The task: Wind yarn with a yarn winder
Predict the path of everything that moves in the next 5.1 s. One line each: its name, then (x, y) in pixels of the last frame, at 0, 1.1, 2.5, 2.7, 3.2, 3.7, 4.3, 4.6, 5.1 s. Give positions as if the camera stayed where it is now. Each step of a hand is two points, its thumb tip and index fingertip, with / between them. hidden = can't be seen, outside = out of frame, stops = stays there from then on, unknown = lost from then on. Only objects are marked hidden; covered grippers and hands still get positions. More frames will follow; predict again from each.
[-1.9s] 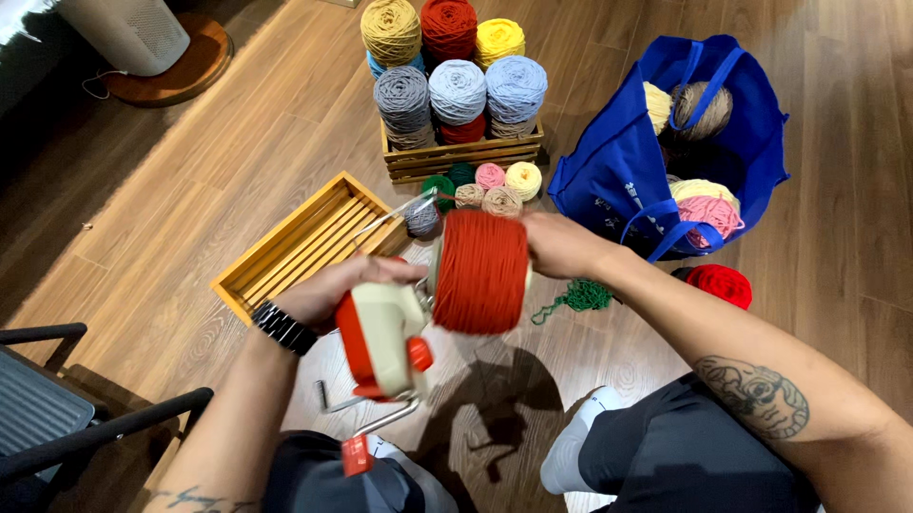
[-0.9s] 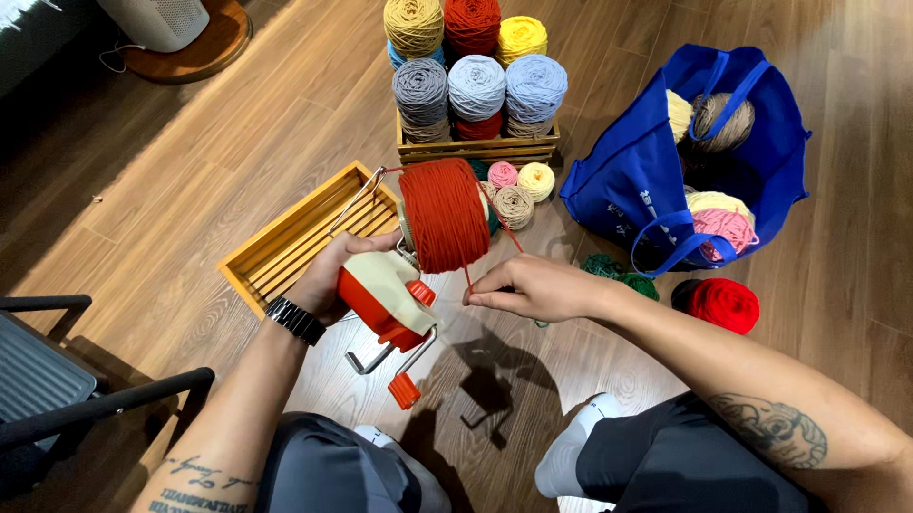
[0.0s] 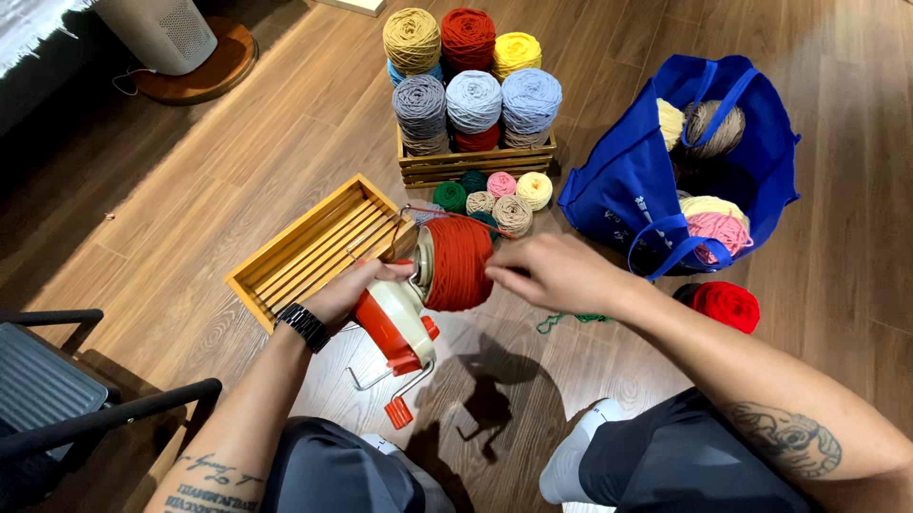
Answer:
cream and orange yarn winder with red yarn: (414, 299) (413, 313) (413, 303) (408, 292) (406, 288) (416, 322) (409, 284) (407, 282) (412, 347)
left hand: (397, 272)/(416, 266) (396, 288)/(422, 281) (396, 282)/(418, 272) (388, 271)/(409, 259) (366, 262)/(413, 247) (400, 296)/(431, 289) (381, 258)/(407, 247) (373, 253)/(409, 240) (397, 311)/(431, 305)
right hand: (488, 275)/(495, 285) (517, 245)/(513, 251) (505, 251)/(501, 254) (490, 277)/(495, 286) (478, 296)/(487, 308) (512, 240)/(503, 239) (488, 307)/(493, 318) (474, 312)/(493, 323) (506, 251)/(501, 250)

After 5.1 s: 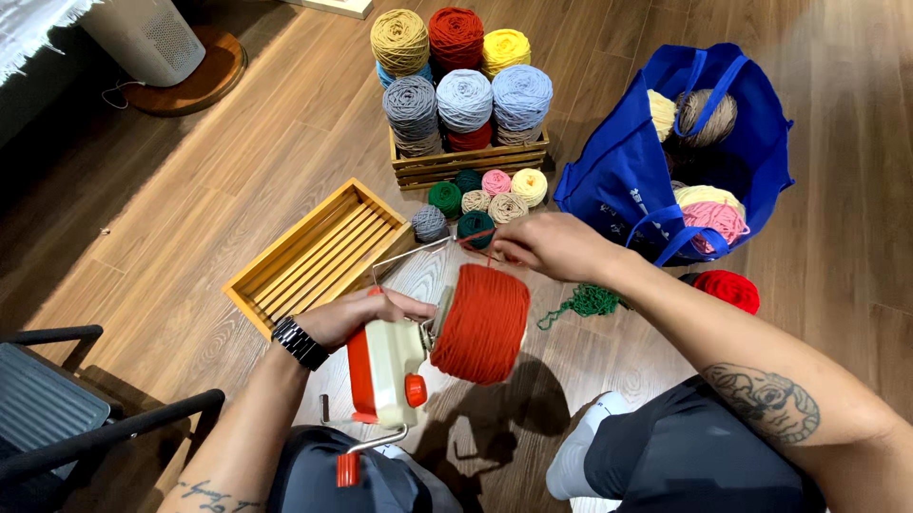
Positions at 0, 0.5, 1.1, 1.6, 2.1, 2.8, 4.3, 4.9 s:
cream and orange yarn winder with red yarn: (411, 351) (406, 296) (405, 291) (402, 329) (409, 337) (402, 300) (406, 295) (412, 350)
left hand: (394, 314)/(429, 307) (381, 273)/(406, 266) (374, 264)/(407, 253) (377, 293)/(426, 285) (395, 313)/(420, 303) (377, 275)/(406, 261) (376, 260)/(407, 250) (399, 317)/(431, 311)
right hand: (500, 250)/(495, 249) (489, 282)/(487, 291) (470, 312)/(471, 322) (495, 292)/(518, 291) (512, 247)/(523, 251) (476, 341)/(472, 353) (464, 334)/(461, 346) (507, 239)/(510, 244)

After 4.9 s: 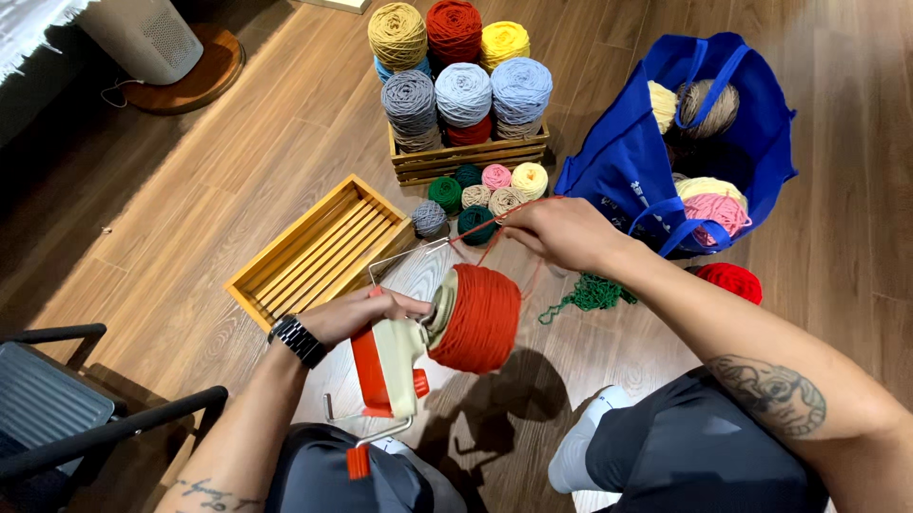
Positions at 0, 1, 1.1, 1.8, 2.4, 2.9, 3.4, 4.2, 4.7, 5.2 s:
cream and orange yarn winder with red yarn: (412, 346) (403, 299) (403, 311) (411, 327) (407, 302) (402, 301) (412, 345) (405, 305) (402, 295) (412, 359)
left hand: (399, 313)/(431, 307) (372, 270)/(408, 261) (373, 276)/(415, 269) (400, 299)/(419, 293) (388, 275)/(408, 271) (372, 269)/(412, 261) (397, 305)/(435, 298) (388, 276)/(406, 275) (378, 265)/(406, 256) (400, 317)/(433, 317)
right hand: (506, 233)/(509, 239) (455, 324)/(457, 331) (476, 313)/(474, 317) (487, 259)/(490, 265) (465, 326)/(471, 338) (459, 322)/(467, 327) (500, 286)/(498, 283) (464, 327)/(462, 340) (457, 346)/(453, 356) (488, 253)/(481, 264)

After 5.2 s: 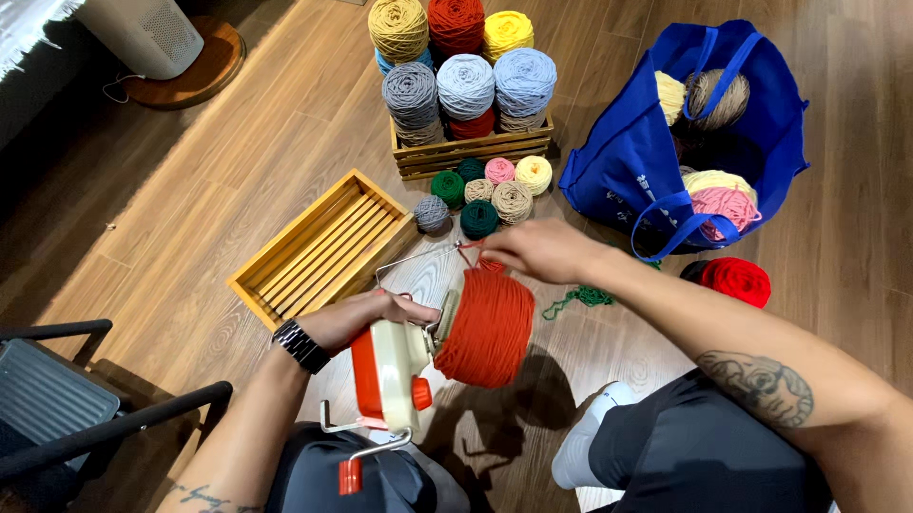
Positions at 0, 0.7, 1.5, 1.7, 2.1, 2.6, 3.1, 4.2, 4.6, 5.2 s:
cream and orange yarn winder with red yarn: (412, 356) (406, 295) (406, 360) (403, 337) (404, 317) (400, 297) (402, 339) (407, 304) (402, 297) (413, 350)
left hand: (400, 314)/(434, 314) (377, 263)/(408, 255) (394, 317)/(432, 311) (393, 307)/(421, 299) (385, 289)/(408, 282) (371, 265)/(404, 255) (383, 290)/(429, 284) (385, 275)/(412, 269) (368, 264)/(400, 256) (399, 307)/(430, 303)
right hand: (490, 249)/(483, 260) (455, 327)/(455, 343) (489, 252)/(487, 257) (497, 245)/(495, 250) (479, 298)/(484, 314) (457, 333)/(473, 348) (489, 276)/(472, 264) (477, 322)/(488, 334) (466, 342)/(473, 353) (495, 251)/(494, 256)

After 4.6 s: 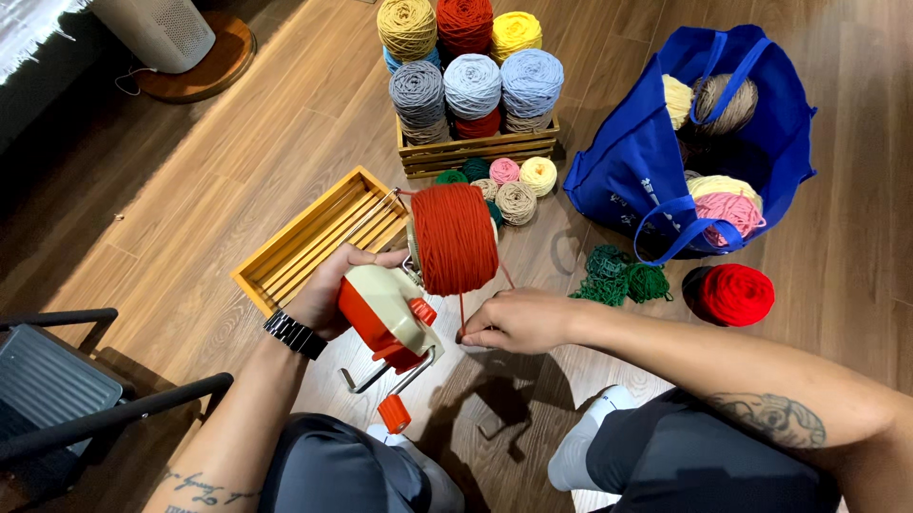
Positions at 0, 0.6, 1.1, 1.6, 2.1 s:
cream and orange yarn winder with red yarn: (404, 292) (413, 345) (407, 314) (398, 290) (402, 304)
left hand: (371, 258)/(403, 252) (400, 302)/(431, 299) (390, 283)/(413, 279) (370, 261)/(402, 255) (364, 266)/(407, 260)
right hand: (466, 338)/(472, 350) (497, 249)/(496, 254) (493, 259)/(493, 270) (471, 326)/(484, 337) (469, 325)/(475, 332)

